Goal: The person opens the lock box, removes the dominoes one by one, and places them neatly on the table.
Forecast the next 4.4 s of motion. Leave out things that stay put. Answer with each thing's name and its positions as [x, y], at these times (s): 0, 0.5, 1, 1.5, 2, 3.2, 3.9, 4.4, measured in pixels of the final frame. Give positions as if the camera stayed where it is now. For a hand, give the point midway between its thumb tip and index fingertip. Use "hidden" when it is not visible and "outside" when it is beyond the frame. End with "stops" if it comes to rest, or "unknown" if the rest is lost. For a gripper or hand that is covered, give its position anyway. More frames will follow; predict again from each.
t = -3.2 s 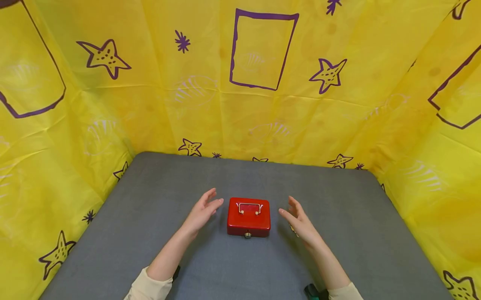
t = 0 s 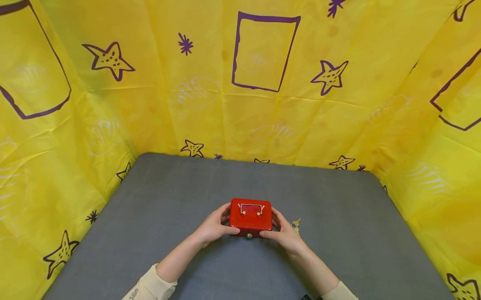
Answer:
left hand: [234, 218] [233, 216] [234, 214] [233, 210] [234, 206] stops
right hand: [263, 221] [263, 220] [262, 218] [263, 216] [264, 212] [265, 207] [266, 210] [281, 211]

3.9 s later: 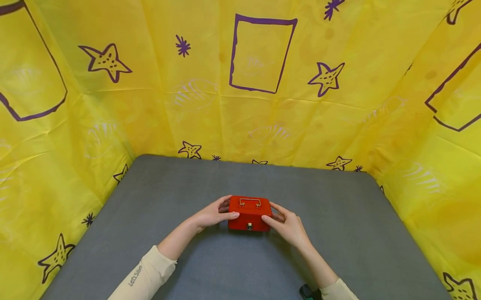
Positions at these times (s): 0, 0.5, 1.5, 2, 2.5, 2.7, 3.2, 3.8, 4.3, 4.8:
small silver keys on a ring: [295, 226] [295, 226] [294, 224] [293, 223] [292, 221] [290, 220] [282, 220] [277, 221] [267, 225] [259, 228]
right hand: [264, 211] [279, 212] [295, 227] [294, 228] [293, 227] [292, 226] [285, 226] [277, 228] [267, 232] [259, 236]

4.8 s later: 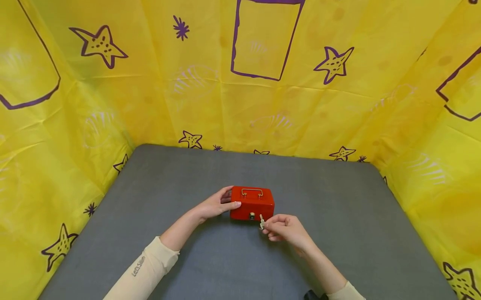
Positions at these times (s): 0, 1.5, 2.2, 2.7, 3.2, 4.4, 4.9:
small silver keys on a ring: [262, 223] [255, 221] stops
right hand: [262, 228] [254, 227] [251, 227] [250, 226] [249, 224] stops

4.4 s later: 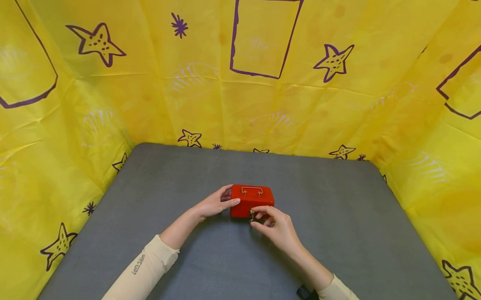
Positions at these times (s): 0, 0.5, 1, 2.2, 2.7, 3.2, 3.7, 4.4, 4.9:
small silver keys on a ring: [253, 217] [252, 217] [253, 217] [252, 217] [252, 220] [252, 225] [249, 233] [247, 239] [247, 239]
left hand: [233, 194] [233, 194] [233, 193] [233, 194] [233, 195] [233, 199] [233, 205] [233, 209] [233, 212]
right hand: [249, 220] [248, 220] [248, 220] [258, 212] [263, 203] [264, 207] [264, 212] [263, 217] [258, 214]

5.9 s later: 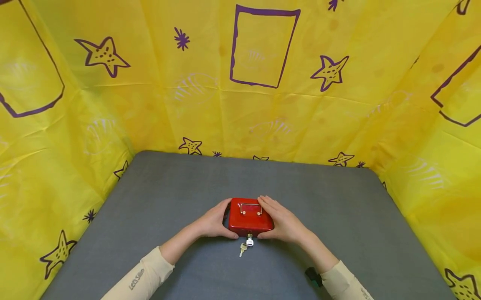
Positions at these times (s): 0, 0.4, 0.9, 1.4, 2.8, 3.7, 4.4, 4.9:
right hand: [256, 219] [256, 219] [255, 219] [256, 215] [260, 194] [261, 184] stops

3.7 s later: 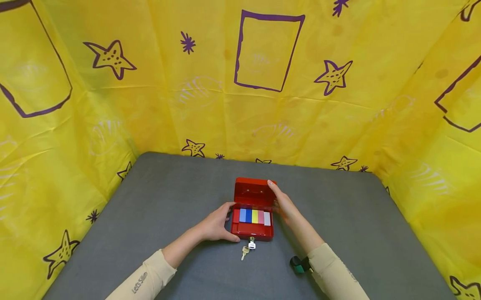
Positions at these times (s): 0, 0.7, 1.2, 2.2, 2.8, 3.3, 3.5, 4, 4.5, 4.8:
right hand: [264, 187] [266, 186] [266, 188] [270, 191] [276, 205] [260, 210] [252, 216] [240, 227] [234, 227] [233, 229]

